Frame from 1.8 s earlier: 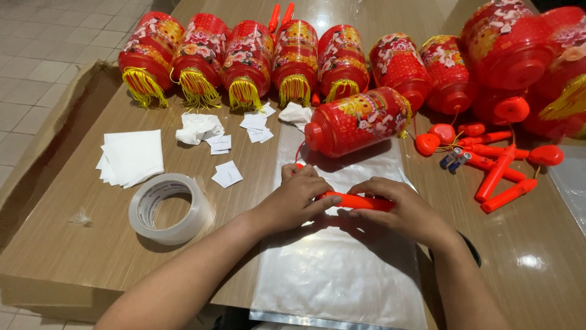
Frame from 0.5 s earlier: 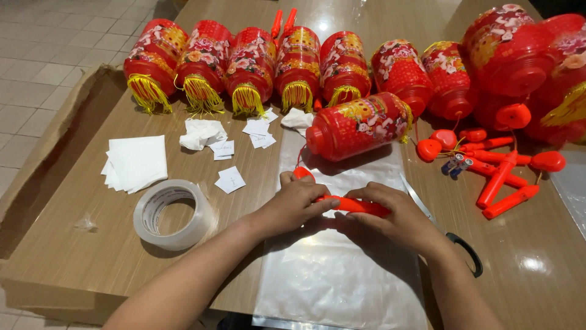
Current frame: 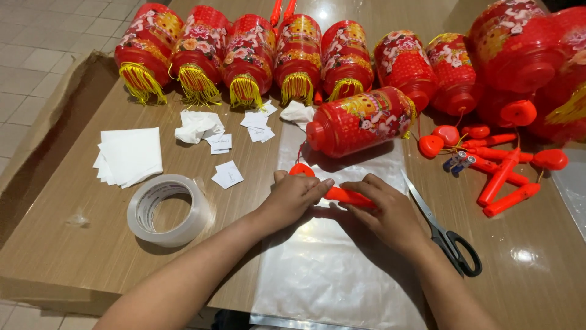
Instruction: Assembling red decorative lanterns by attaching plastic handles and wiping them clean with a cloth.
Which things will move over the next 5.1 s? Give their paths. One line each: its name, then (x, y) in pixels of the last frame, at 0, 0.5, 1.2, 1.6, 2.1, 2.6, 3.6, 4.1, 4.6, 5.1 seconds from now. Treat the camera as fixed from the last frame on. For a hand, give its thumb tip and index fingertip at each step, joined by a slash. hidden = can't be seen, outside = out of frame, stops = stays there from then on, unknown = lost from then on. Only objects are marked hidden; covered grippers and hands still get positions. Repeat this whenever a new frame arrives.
red floral lantern: (362, 121) (368, 132) (371, 140) (371, 142) (371, 140) (371, 135) (372, 152) (373, 158) stops
red plastic stick handle: (342, 195) (333, 196) (333, 193) (333, 195) (348, 198) (353, 200) (352, 202) (354, 197) (354, 197) (355, 193)
left hand: (333, 181)/(317, 205) (328, 177)/(308, 209) (324, 176)/(302, 203) (326, 177)/(302, 205) (333, 190)/(319, 193) (338, 206)/(336, 179) (335, 199)/(326, 193) (338, 208)/(340, 174) (333, 191)/(324, 187) (335, 200)/(330, 180)
right hand: (348, 210)/(340, 187) (343, 206)/(338, 189) (348, 200)/(341, 188) (344, 203)/(337, 188) (347, 209)/(341, 191) (354, 208)/(343, 193) (351, 214)/(346, 191) (358, 195)/(351, 200) (358, 216)/(363, 196) (362, 197)/(353, 196)

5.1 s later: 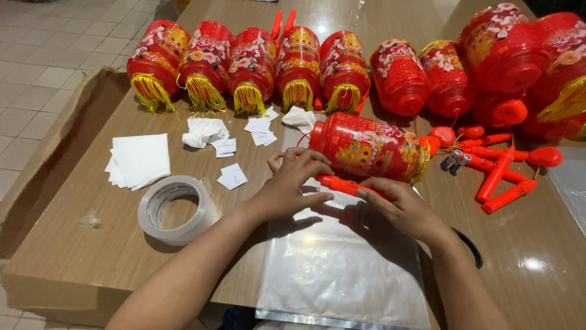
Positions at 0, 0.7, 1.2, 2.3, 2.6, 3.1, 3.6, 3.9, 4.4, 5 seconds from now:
red plastic stick handle: (353, 189) (355, 189) (354, 189) (348, 211) (350, 223) (361, 227) stops
crumpled white wiping tissue: (205, 132) (205, 132) (205, 132) (205, 132) (205, 132) (205, 132) (198, 132) (213, 102) (379, 173) (351, 196)
left hand: (334, 195)/(329, 177) (330, 188)/(326, 176) (331, 186)/(330, 172) (308, 153)/(313, 144) (303, 148)/(303, 139) (267, 146)/(245, 134) (247, 140)/(225, 136) (256, 129)/(224, 103) (369, 252)/(381, 212) (349, 215)/(349, 184)
right hand: (360, 192)/(352, 193) (361, 194)/(357, 191) (359, 191)/(358, 196) (355, 221)/(349, 204) (353, 217)/(347, 203) (350, 206)/(346, 199) (351, 207)/(345, 200) (351, 208)/(345, 202) (383, 184)/(361, 171) (374, 185)/(324, 188)

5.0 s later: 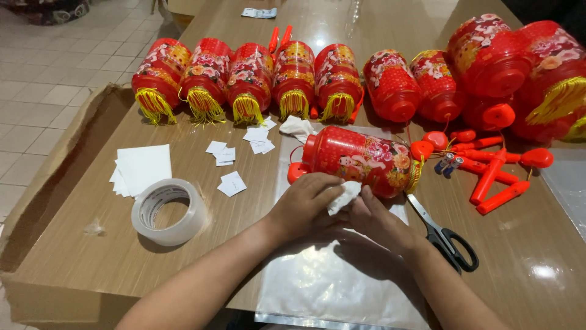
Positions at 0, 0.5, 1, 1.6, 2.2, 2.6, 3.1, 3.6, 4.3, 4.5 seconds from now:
red floral lantern: (360, 160) (360, 160) (360, 160) (360, 160) (360, 160) (360, 160) (358, 159) (359, 151) (354, 143) (356, 145)
red plastic stick handle: (357, 223) (359, 221) (359, 209) (345, 199) (343, 189) (341, 186) (335, 176) (333, 171) (325, 190) (324, 194)
red heart-shaped plastic piece on a string: (298, 172) (298, 172) (298, 172) (298, 172) (298, 172) (295, 188) (311, 198) (324, 205) (337, 211) (337, 211)
crumpled white wiping tissue: (344, 196) (304, 160) (343, 197) (328, 187) (335, 187) (335, 179) (322, 177) (313, 163) (318, 178) (318, 182)
left hand: (345, 217)/(345, 187) (305, 171)/(309, 152) (341, 210)/(344, 188) (339, 205)/(320, 187) (333, 202)/(340, 183) (332, 192)/(345, 176) (332, 188)/(324, 179) (307, 178)/(315, 166) (322, 170)/(304, 189) (315, 172)/(296, 198)
right hand: (366, 186)/(320, 191) (360, 241)/(364, 217) (354, 204)/(349, 210) (342, 213)/(341, 185) (345, 199)/(349, 174) (344, 187)/(348, 184) (324, 207)/(338, 188) (342, 193)/(344, 170) (335, 202)/(328, 184) (333, 203)/(326, 187)

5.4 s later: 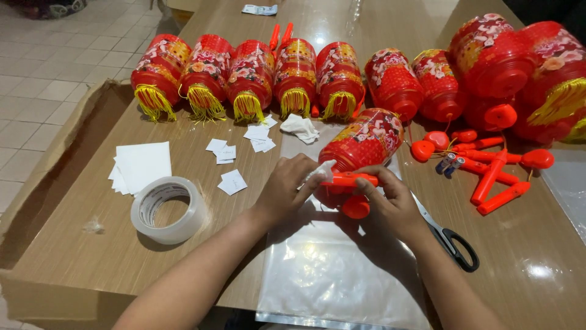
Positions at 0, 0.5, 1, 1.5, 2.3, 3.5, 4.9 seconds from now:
red floral lantern: (362, 145) (362, 145) (365, 150) (362, 148) (353, 139) (355, 148) (363, 164)
red plastic stick handle: (346, 181) (337, 184) (346, 162) (343, 167) (384, 157) (381, 180) (395, 192)
red heart-shaped plastic piece on a string: (356, 207) (353, 203) (362, 208) (356, 207) (329, 200) hidden (316, 213)
crumpled white wiping tissue: (320, 172) (329, 178) (294, 137) (304, 146) (333, 175) (343, 189) (310, 160)
left hand: (322, 176)/(320, 172) (331, 185)/(324, 183) (281, 148)/(295, 151) (304, 160)/(309, 159) (330, 180)/(336, 174) (338, 196)/(340, 187) (307, 160)/(307, 156)
right hand: (356, 182)/(349, 172) (347, 193)/(348, 173) (366, 178)/(373, 164) (360, 182)/(364, 166) (369, 185)/(372, 156) (363, 169)/(362, 180) (373, 204)/(367, 192)

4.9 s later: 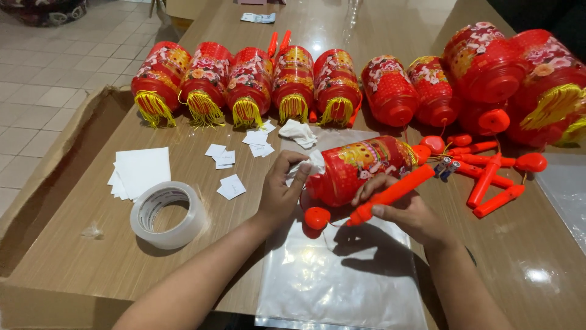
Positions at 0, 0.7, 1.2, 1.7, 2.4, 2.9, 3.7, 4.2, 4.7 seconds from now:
red floral lantern: (361, 169) (356, 167) (356, 167) (361, 150) stops
red plastic stick handle: (391, 194) (403, 223) stops
red heart-shaped plastic piece on a string: (317, 218) (317, 218) (308, 206) (327, 194) (333, 196) (338, 198) (346, 188) (349, 189) (343, 194)
crumpled white wiping tissue: (309, 165) (302, 162) (302, 161) (313, 166) (343, 194) (332, 186) (352, 203) (331, 191) (331, 181)
left hand: (305, 166)/(305, 161) (299, 162)/(299, 157) (296, 160)/(296, 154) (309, 172)/(308, 166) (348, 223)/(345, 201) (335, 189)/(331, 187) (349, 226)/(350, 210) (328, 195)/(333, 192) (329, 188)/(329, 183)
right hand: (371, 208)/(365, 196) (385, 175)/(388, 171) (311, 239)/(308, 207) (331, 201)/(326, 185) (350, 195)/(339, 185) (337, 213)/(335, 187) (361, 186)/(348, 178) (366, 185)/(350, 175) (351, 197)/(342, 177)

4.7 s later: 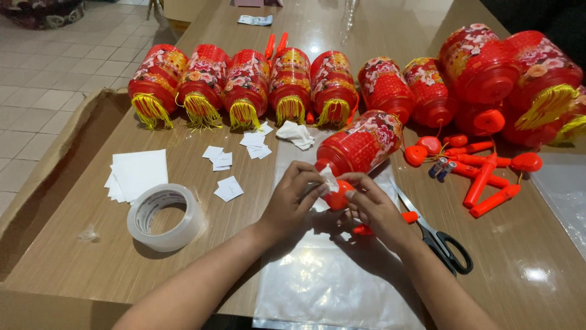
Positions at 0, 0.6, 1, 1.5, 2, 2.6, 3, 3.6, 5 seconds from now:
red floral lantern: (360, 146) (360, 146) (360, 146) (360, 146) (340, 148) (342, 148) (342, 148) (342, 148) (343, 171)
red heart-shaped plastic piece on a string: (339, 194) (342, 196) (344, 197) (342, 194) (338, 192) (326, 212) (325, 209) (333, 196) (350, 259)
crumpled white wiping tissue: (327, 182) (343, 202) (333, 190) (341, 201) (341, 200) (330, 190) (324, 188) (329, 186) (296, 161)
left hand: (325, 188)/(325, 183) (340, 210)/(344, 201) (333, 199)/(336, 192) (339, 207)/(340, 201) (338, 207)/(339, 200) (333, 201)/(331, 196) (327, 195)/(325, 191) (327, 194)/(328, 189) (294, 161)/(295, 160)
right hand: (347, 197)/(337, 177) (337, 221)/(331, 196) (341, 207)/(339, 188) (339, 217)/(343, 179) (337, 220)/(346, 173) (326, 228)/(335, 177) (323, 225)/(336, 176) (331, 210)/(340, 183) (361, 212)/(352, 211)

